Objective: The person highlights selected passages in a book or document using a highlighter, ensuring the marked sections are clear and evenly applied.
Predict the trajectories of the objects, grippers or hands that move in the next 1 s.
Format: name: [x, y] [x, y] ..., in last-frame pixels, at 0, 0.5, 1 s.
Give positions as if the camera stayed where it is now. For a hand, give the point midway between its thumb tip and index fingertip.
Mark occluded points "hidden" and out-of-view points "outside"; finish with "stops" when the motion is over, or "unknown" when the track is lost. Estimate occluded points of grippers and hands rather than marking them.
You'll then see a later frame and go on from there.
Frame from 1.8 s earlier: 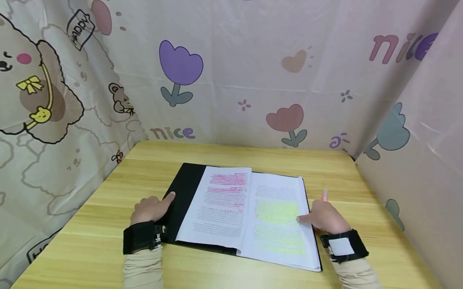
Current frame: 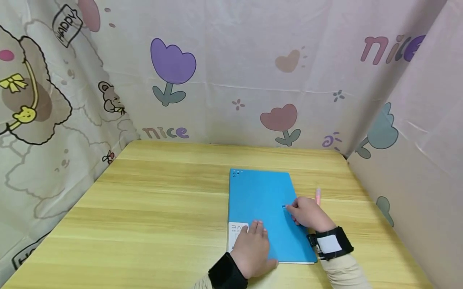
right hand: [285, 213] [283, 205] [283, 203]

